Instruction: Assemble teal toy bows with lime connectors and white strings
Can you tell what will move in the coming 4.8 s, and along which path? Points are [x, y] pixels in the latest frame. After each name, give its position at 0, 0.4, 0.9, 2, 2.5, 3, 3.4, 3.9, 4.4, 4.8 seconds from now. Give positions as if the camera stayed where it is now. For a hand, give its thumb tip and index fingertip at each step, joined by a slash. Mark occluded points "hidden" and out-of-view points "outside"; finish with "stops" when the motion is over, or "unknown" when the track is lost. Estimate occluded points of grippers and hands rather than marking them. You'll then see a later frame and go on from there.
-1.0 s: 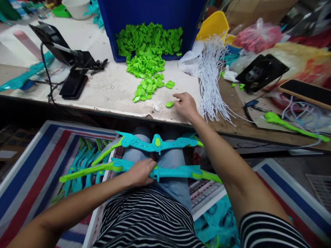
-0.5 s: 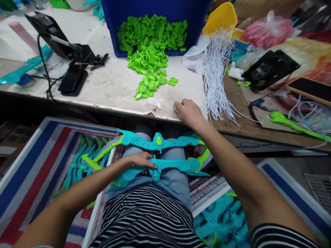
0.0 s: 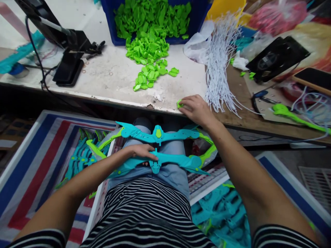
small lime connector: [179, 105] [156, 164] [154, 165] hidden [150, 161] stops
white string: hidden hidden hidden hidden hidden hidden [229, 105] [228, 114] [242, 136] [229, 153]
left hand: [161, 161]/[154, 160] [161, 148]/[154, 160] [158, 163]/[151, 159] [152, 170]/[157, 163] [150, 158]/[158, 150] [149, 141]/[155, 131] [149, 141]/[154, 132] [151, 141]/[153, 131] [219, 174]/[214, 174] [208, 198]/[210, 197]
right hand: [180, 108]/[178, 105] [156, 169]/[154, 164] [156, 165]/[155, 159] [163, 167]/[161, 158] [248, 109]/[246, 108] [248, 111]/[243, 107] [247, 115]/[242, 114] [240, 127]/[246, 130] [258, 162]/[246, 156] [247, 210]/[239, 206]

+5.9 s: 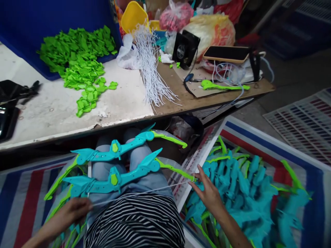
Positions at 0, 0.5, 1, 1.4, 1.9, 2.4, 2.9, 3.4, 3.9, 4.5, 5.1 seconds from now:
white string: [142, 193] [86, 216] stops
white string: hidden [171, 95] [181, 122] [184, 122] [179, 122] [137, 149] [120, 164] [87, 168] [86, 161] [85, 161] [75, 164]
left hand: [98, 207]/[86, 218] [84, 213]/[86, 212] [158, 146]/[161, 148] [174, 152]/[179, 151] [184, 151]/[184, 152] [77, 147]/[75, 151] [69, 168]/[77, 165] [37, 169]/[49, 170] [33, 154]/[39, 156] [32, 155]/[36, 157] [23, 157]/[33, 156]
right hand: [192, 181]/[194, 165] [177, 107]/[175, 106] [184, 147]/[186, 147] [186, 147]/[186, 149] [184, 148]/[182, 148] [183, 150]/[193, 136] [110, 156]/[104, 151] [108, 152]/[105, 146] [106, 152]/[103, 147] [106, 152]/[104, 147] [64, 149]/[59, 145]

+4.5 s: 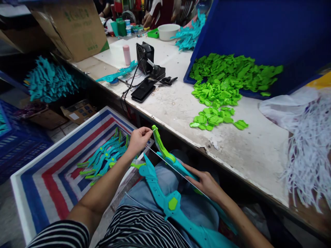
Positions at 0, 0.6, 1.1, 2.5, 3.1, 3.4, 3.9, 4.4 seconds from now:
teal toy bow with lime limbs: [190, 175] [190, 180] [184, 179] [196, 190] [197, 190] [197, 190] [198, 191] [193, 186]
white string: [184, 177] [178, 174] [172, 173] [218, 192] [219, 187] [218, 187] [221, 191] [217, 176]
left hand: [153, 131]/[152, 134] [156, 133]/[153, 132] [151, 138]/[148, 137] [153, 127]/[151, 130] [152, 128]/[151, 128] [154, 131]/[154, 130] [156, 130]/[160, 131] [119, 148]/[121, 149]
right hand: [186, 175]/[181, 163] [172, 147]/[169, 138] [153, 130]/[155, 133] [152, 129]/[148, 127] [153, 127]/[150, 128] [156, 127]/[154, 130] [160, 127]/[159, 131] [158, 135]/[154, 134]

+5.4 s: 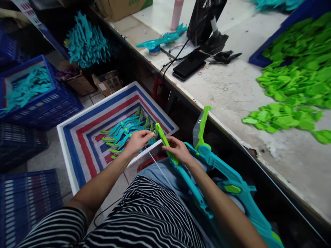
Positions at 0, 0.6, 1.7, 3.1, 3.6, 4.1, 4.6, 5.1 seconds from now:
teal toy bow with lime limbs: [194, 189] [194, 189] [189, 186] [187, 182] [192, 189] [192, 196] [198, 206] [201, 200]
teal toy bow with lime limbs: [233, 185] [233, 185] [233, 185] [233, 185] [233, 185] [233, 185] [237, 184] [223, 198]
small lime connector: hidden hidden hidden hidden hidden hidden [211, 210] [214, 218]
white string: [164, 176] [172, 177] [175, 163] [180, 174] [179, 184] [171, 180] [165, 182] [200, 170]
white string: [284, 196] [284, 196] [284, 196] [284, 196] [284, 196] [284, 196] [284, 196] [304, 226]
left hand: [156, 133]/[154, 136] [159, 127]/[157, 127] [159, 127]/[162, 126] [164, 117]/[160, 120] [165, 124]/[165, 125] [166, 126]/[167, 129] [179, 194]/[190, 196] [201, 195]/[213, 185]
right hand: [162, 148]/[162, 139] [161, 146]/[161, 138] [191, 106]/[191, 109] [163, 120]/[158, 117] [167, 121]/[164, 123] [169, 127]/[166, 129] [228, 183]/[242, 174] [226, 200]/[219, 184]

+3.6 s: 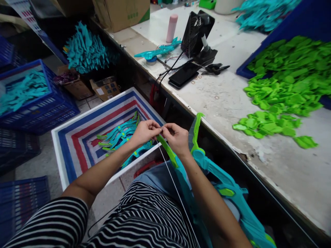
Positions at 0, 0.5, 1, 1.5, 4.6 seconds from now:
teal toy bow with lime limbs: [188, 194] [188, 201] [199, 214] [202, 210] [128, 141]
teal toy bow with lime limbs: [228, 188] [228, 188] [230, 188] [219, 203] [125, 133]
small lime connector: hidden hidden [200, 212] [200, 213] [128, 141]
white string: [176, 189] [168, 186] [162, 187] [196, 175] hidden
white string: [284, 209] [284, 209] [284, 209] [261, 206] hidden
left hand: [162, 130]/[161, 131] [163, 132]/[163, 135] [176, 200]/[187, 201] [197, 200]/[208, 189] [127, 143]/[126, 140]
right hand: [163, 127]/[161, 129] [166, 133]/[162, 135] [222, 188]/[235, 178] [221, 204]/[214, 188] [157, 117]/[158, 109]

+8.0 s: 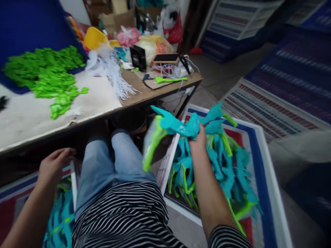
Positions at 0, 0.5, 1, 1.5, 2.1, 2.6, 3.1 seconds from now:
teal toy bow with lime limbs: [191, 129] [97, 163] [90, 174] [103, 169] [100, 170] [101, 178] [96, 173]
teal toy bow with lime limbs: [193, 122] [100, 147] [103, 143] [98, 142] stops
small lime connector: hidden hidden hidden [72, 102] [86, 112] stops
left hand: [69, 149]/[72, 151] [97, 147]/[95, 141] [104, 145]/[99, 135] [120, 173]/[114, 166] [61, 199]/[65, 201] [51, 224]/[51, 223] unknown
right hand: [200, 122]/[194, 116] [102, 152]/[106, 146] [102, 177]/[110, 184] [66, 110]/[69, 108] [65, 153]/[69, 154] [44, 214]/[52, 204] [112, 161]/[115, 160]

